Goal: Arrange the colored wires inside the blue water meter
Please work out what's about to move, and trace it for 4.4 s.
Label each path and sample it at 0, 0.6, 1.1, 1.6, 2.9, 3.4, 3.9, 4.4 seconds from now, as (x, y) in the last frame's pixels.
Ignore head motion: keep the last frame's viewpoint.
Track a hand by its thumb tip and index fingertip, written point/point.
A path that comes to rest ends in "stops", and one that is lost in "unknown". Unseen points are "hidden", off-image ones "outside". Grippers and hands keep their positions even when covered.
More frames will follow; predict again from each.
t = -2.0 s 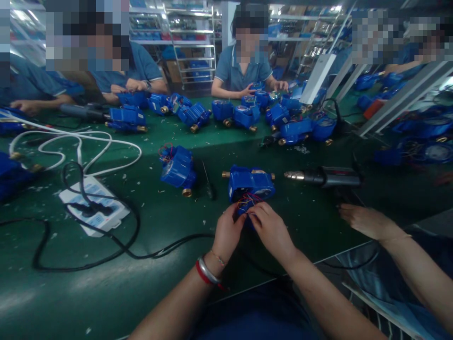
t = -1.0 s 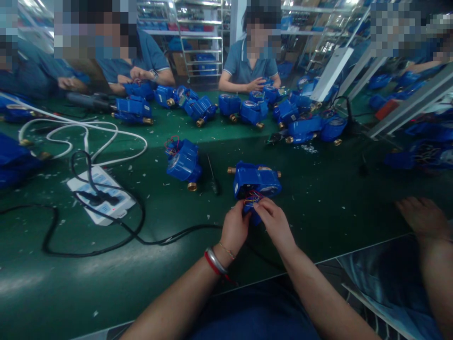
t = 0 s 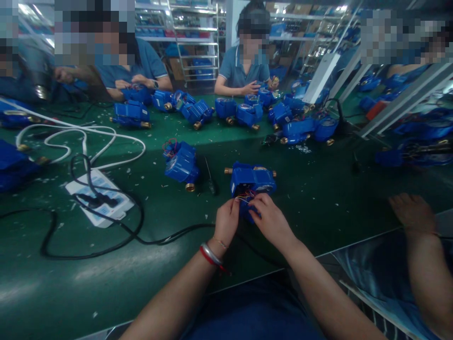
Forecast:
left hand: (238, 199)/(242, 208) (247, 208)/(247, 205) (246, 210)/(246, 205) (245, 203)/(246, 201) (247, 203)/(248, 205) (246, 204)/(248, 206) (247, 207)/(251, 206) (250, 209)/(253, 208)
right hand: (254, 210)/(248, 206) (255, 204)/(253, 210) (256, 198)/(254, 205) (256, 202)/(255, 210) (254, 203)/(251, 206) (255, 206)/(251, 207) (256, 210)/(253, 209) (258, 210)/(255, 209)

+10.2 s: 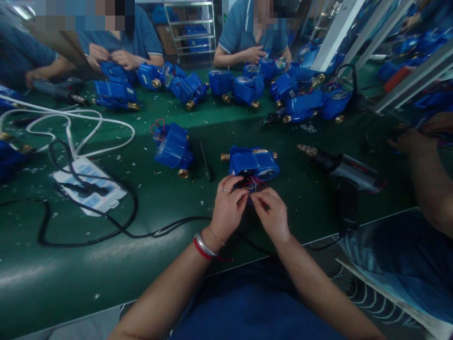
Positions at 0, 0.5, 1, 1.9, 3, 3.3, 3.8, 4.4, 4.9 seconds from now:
left hand: (246, 196)/(251, 194) (246, 197)/(250, 196) (230, 186)/(234, 186) (245, 193)/(244, 187) (241, 190)/(245, 187) (242, 190)/(244, 190) (237, 186)/(239, 188) (236, 184)/(237, 187) (253, 190)/(246, 186)
right hand: (255, 198)/(251, 199) (252, 199)/(249, 200) (255, 198)/(251, 199) (265, 197)/(261, 184) (259, 196)/(257, 194) (258, 197)/(252, 187) (258, 197)/(255, 183) (249, 201)/(246, 189) (253, 195)/(252, 189)

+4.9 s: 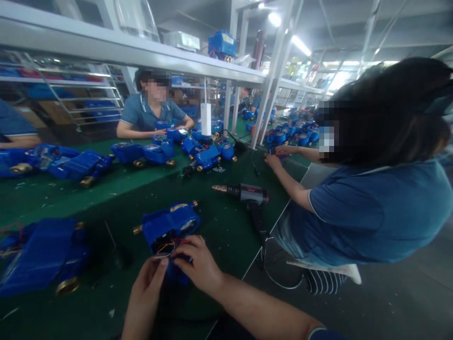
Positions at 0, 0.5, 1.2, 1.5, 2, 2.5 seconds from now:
left hand: (171, 257)/(169, 254) (172, 261)/(174, 254) (162, 260)/(168, 256) (160, 259)/(166, 256) (164, 250)/(171, 246) (166, 251)/(175, 245)
right hand: (174, 263)/(172, 256) (184, 255)/(175, 250) (188, 251)/(180, 242) (189, 252)/(187, 238) (192, 247)/(189, 234) (189, 251)/(185, 237)

